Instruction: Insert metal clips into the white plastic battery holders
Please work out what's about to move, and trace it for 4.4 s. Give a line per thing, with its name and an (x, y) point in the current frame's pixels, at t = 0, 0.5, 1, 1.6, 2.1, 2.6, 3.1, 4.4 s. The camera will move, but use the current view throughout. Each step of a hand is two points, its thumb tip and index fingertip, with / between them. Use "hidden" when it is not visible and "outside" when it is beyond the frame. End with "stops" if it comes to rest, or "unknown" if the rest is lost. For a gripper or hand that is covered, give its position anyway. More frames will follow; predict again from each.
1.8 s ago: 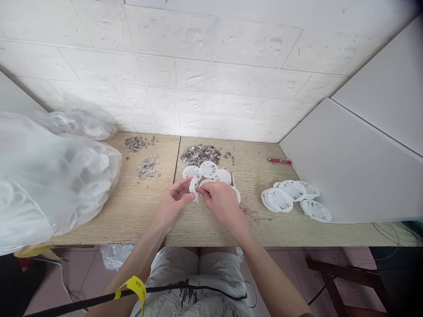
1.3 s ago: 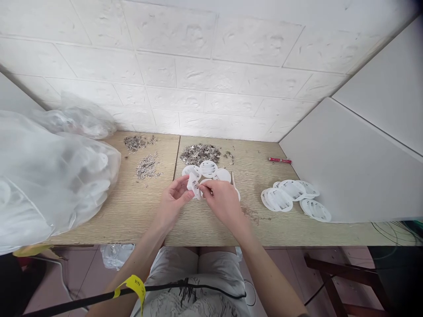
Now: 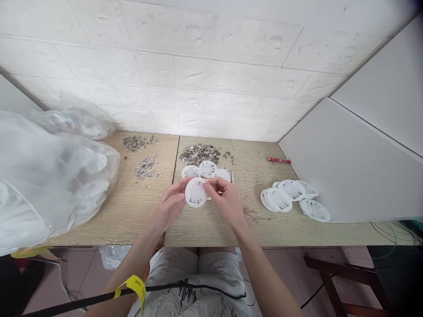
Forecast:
round white plastic battery holder: (196, 192) (196, 192) (194, 199) (192, 229) (194, 227) (195, 226) (194, 233) (194, 194)
thin wooden stick: hidden hidden hidden (193, 210) (195, 207) (195, 202) (196, 210) (214, 212)
left hand: (187, 191)/(194, 178) (198, 189)/(198, 189) (193, 202)/(196, 203) (192, 220)/(184, 218) (193, 218)/(187, 215) (194, 218)/(201, 221) (190, 218)/(189, 221) (190, 195)/(206, 187)
right hand: (205, 184)/(203, 186) (204, 188)/(201, 186) (200, 201)/(197, 201) (201, 218)/(202, 219) (204, 217)/(205, 218) (200, 219)/(191, 219) (205, 222)/(201, 223) (207, 206)/(200, 200)

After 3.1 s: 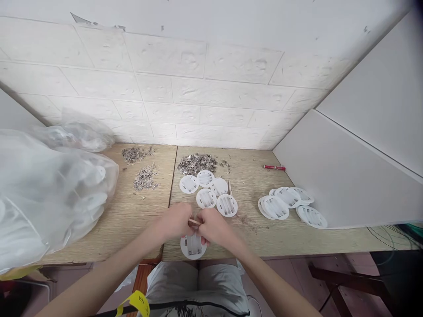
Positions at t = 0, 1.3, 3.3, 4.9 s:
round white plastic battery holder: (193, 245) (192, 205) (187, 188) (185, 182)
thin wooden stick: (195, 221) (211, 223) hidden hidden
left hand: (189, 229)/(188, 233) (188, 207)/(203, 198) (193, 184)/(196, 184) (190, 178)/(188, 176)
right hand: (204, 234)/(200, 235) (205, 217)/(197, 211) unknown

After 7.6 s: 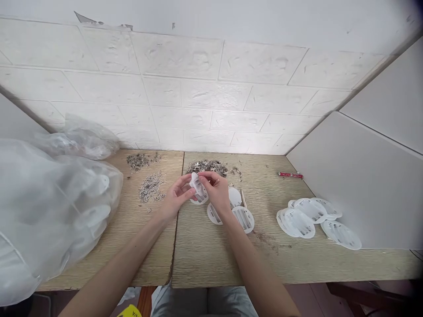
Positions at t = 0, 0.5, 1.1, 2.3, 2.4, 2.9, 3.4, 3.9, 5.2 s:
thin wooden stick: (244, 199) (244, 199) (244, 199) (244, 199) (244, 199) (244, 199) (243, 197) (243, 195) (210, 188)
left hand: (195, 189)/(195, 175) (194, 188)/(194, 175) (192, 188)/(195, 175) (195, 188)/(197, 176) (194, 187)/(196, 176) (188, 182)/(196, 177) (189, 180)/(195, 178) (190, 183)/(197, 178) (187, 178)/(193, 184)
right hand: (201, 176)/(198, 175) (203, 176)/(200, 175) (201, 177)/(199, 179) (201, 178)/(199, 182) (201, 177)/(200, 186) (201, 176)/(201, 187) (225, 171)/(221, 174) (245, 200)/(247, 205) (207, 187)/(202, 188)

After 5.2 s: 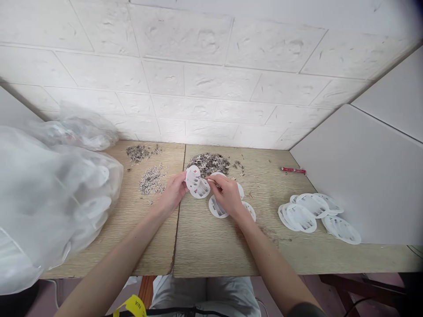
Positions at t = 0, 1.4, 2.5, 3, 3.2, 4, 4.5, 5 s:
round white plastic battery holder: (193, 179) (199, 185) (200, 183) (199, 183) (199, 182) (199, 182) (200, 183) (202, 186)
left hand: (189, 171)/(195, 177) (196, 181)/(204, 183) (196, 178)/(204, 180) (195, 178)/(204, 180) (195, 177)/(204, 178) (195, 176)/(204, 180) (197, 178)/(206, 181) (201, 184)/(208, 181)

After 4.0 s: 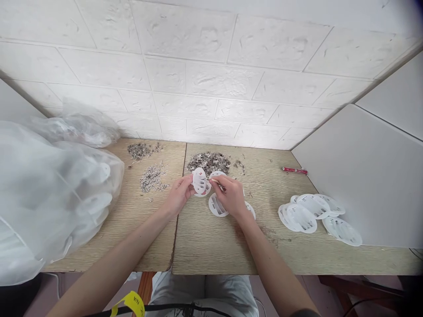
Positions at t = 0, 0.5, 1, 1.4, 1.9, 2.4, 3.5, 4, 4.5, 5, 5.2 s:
left hand: (196, 175)/(204, 178) (197, 176)/(206, 179) (202, 182)/(208, 180) (200, 180)/(209, 180) (200, 179)/(209, 180) (200, 179)/(209, 179) (204, 182)/(208, 176) stops

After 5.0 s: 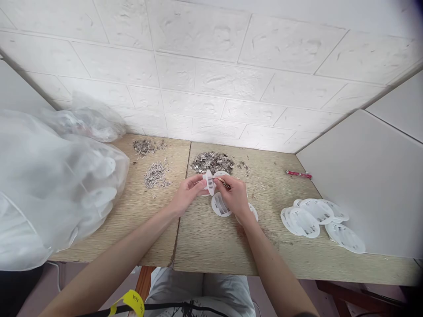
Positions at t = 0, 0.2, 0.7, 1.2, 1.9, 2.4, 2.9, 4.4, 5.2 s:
round white plastic battery holder: (210, 182) (210, 182) (209, 182) (210, 183) (209, 186) (204, 173) (200, 175) (199, 187) (202, 195)
thin wooden stick: (219, 180) (220, 181) (218, 180) (219, 181) (217, 185) (227, 178) (227, 179) (214, 208) (241, 192)
left hand: (206, 180)/(213, 177) (207, 181)/(213, 177) (206, 179)/(212, 176) (207, 182)/(214, 177) (207, 183)/(214, 180) (201, 175)/(203, 167) (201, 186)/(199, 165) (195, 175)/(197, 174) (201, 191)/(203, 190)
right hand: (216, 179)/(213, 183) (216, 180)/(213, 184) (216, 180)/(212, 182) (216, 180)/(212, 183) (214, 182)/(211, 185) (228, 177)/(222, 177) (227, 179)/(220, 176) (204, 196)/(196, 192) (229, 180)/(221, 178)

